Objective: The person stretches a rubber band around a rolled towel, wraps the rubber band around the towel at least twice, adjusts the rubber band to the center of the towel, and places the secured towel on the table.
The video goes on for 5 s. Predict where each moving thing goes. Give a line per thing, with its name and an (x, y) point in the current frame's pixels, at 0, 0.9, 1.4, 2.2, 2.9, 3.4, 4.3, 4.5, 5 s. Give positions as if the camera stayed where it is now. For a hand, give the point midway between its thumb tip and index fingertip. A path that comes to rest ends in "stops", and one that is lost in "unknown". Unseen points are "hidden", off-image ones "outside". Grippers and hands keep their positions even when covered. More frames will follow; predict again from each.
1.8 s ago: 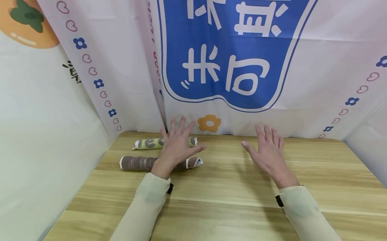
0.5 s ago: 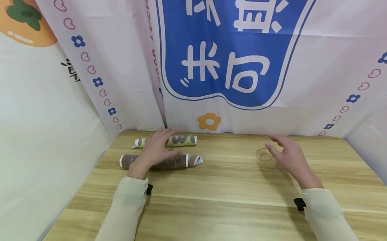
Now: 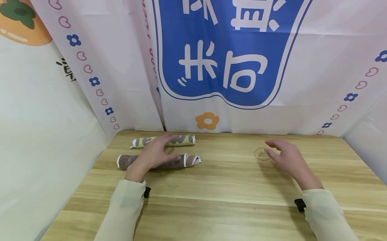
brown rolled towel: (158, 162) (158, 162) (158, 162) (158, 161) (164, 161) (174, 160) (185, 159) (189, 160) (195, 158)
yellow rubber band: (262, 153) (262, 153) (261, 153) (260, 154) (258, 153) (256, 151) (250, 148) (249, 148) (242, 146)
left hand: (173, 146) (173, 153) (172, 157) (170, 162) (176, 158) (189, 157) (200, 157) (203, 157) (211, 156)
right hand: (260, 146) (259, 154) (257, 158) (259, 155) (254, 153) (252, 151) (246, 146) (243, 144) (235, 141)

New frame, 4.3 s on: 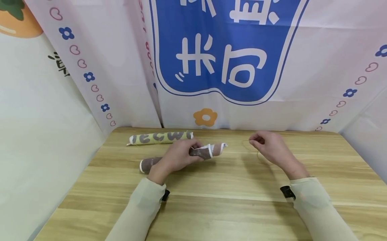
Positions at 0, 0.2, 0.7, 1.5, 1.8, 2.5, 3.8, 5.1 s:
brown rolled towel: (183, 157) (187, 157) (193, 155) (195, 154) (196, 154) (195, 154) (193, 150) (194, 148)
yellow rubber band: (249, 145) (247, 145) (240, 143) (232, 144) (229, 145) (223, 146) (222, 141) (217, 141)
left hand: (198, 154) (202, 154) (209, 153) (212, 151) (213, 149) (212, 148) (205, 138) (204, 134)
right hand: (244, 143) (242, 141) (234, 138) (228, 138) (225, 140) (221, 144) (221, 148) (215, 150)

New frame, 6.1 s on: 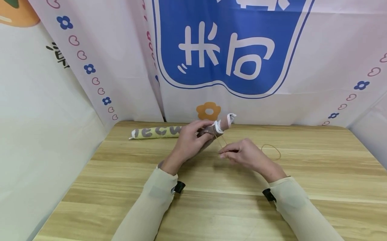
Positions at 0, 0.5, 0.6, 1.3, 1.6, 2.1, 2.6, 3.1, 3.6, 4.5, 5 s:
brown rolled towel: (197, 143) (195, 142) (195, 142) (191, 144) (191, 147) (191, 148) (193, 141) (193, 143) (186, 144) (186, 143) (189, 143)
yellow rubber band: (220, 141) (215, 143) (214, 143) (212, 139) (207, 140) (218, 134) (218, 132) (219, 133) (208, 132) (205, 128) (207, 128)
left hand: (208, 128) (204, 127) (204, 128) (197, 125) (195, 125) (194, 124) (198, 120) (198, 121) (189, 121) (183, 119) (189, 116)
right hand: (215, 156) (208, 159) (205, 162) (206, 153) (204, 156) (221, 129) (216, 131) (218, 128) (211, 145) (209, 141) (209, 142)

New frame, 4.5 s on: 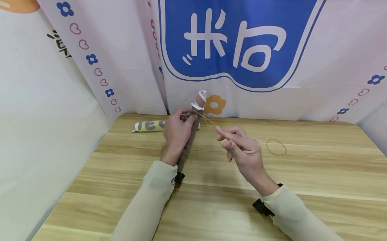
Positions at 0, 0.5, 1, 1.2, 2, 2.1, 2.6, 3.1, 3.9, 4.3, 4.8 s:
brown rolled towel: (190, 137) (194, 137) (193, 137) (195, 135) (201, 135) (201, 137) (204, 137) (206, 138) (200, 142) stops
yellow rubber band: (211, 123) (213, 122) (220, 122) (222, 121) (221, 127) (221, 130) (227, 133) (232, 131) (238, 134) (238, 134) (232, 141)
left hand: (188, 113) (193, 110) (193, 110) (194, 108) (204, 112) (206, 115) (214, 119) (217, 125) (216, 133) (217, 138) (219, 141)
right hand: (216, 136) (215, 137) (225, 123) (224, 121) (220, 124) (216, 128) (219, 126) (223, 126) (229, 123) (226, 126) (220, 139)

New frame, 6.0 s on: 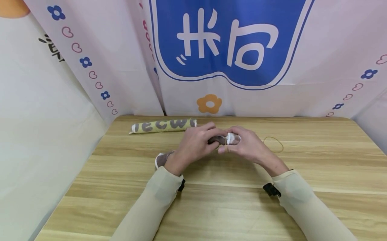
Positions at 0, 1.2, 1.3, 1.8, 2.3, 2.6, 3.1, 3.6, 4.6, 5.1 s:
brown rolled towel: (200, 148) (206, 143) (206, 143) (204, 145) stops
yellow rubber band: (227, 143) (223, 136) (222, 135) (221, 133) (221, 133) (221, 133) (219, 134) (222, 133) (224, 131) (221, 130)
left hand: (217, 137) (212, 124) (211, 123) (206, 120) (206, 121) (206, 120) (206, 120) (207, 121) (208, 121) (205, 119)
right hand: (215, 142) (216, 144) (214, 142) (216, 139) (216, 139) (219, 137) (215, 142) (218, 135) (221, 139) (220, 135)

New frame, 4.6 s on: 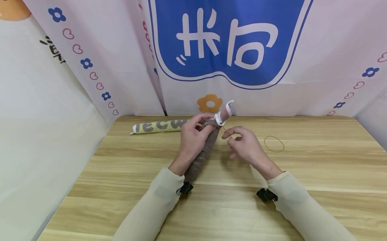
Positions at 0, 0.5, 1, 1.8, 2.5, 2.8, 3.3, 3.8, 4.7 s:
brown rolled towel: (206, 145) (204, 145) (205, 145) (207, 145) (210, 147) (214, 148) (220, 151) (220, 150) (209, 146)
yellow rubber band: (224, 131) (221, 130) (222, 129) (221, 128) (226, 126) (234, 126) (242, 131) (242, 129) (225, 128)
left hand: (208, 120) (205, 119) (208, 120) (211, 122) (215, 125) (218, 127) (226, 135) (225, 134) (210, 122)
right hand: (221, 138) (221, 134) (224, 134) (222, 132) (229, 120) (238, 117) (248, 111) (247, 110) (227, 120)

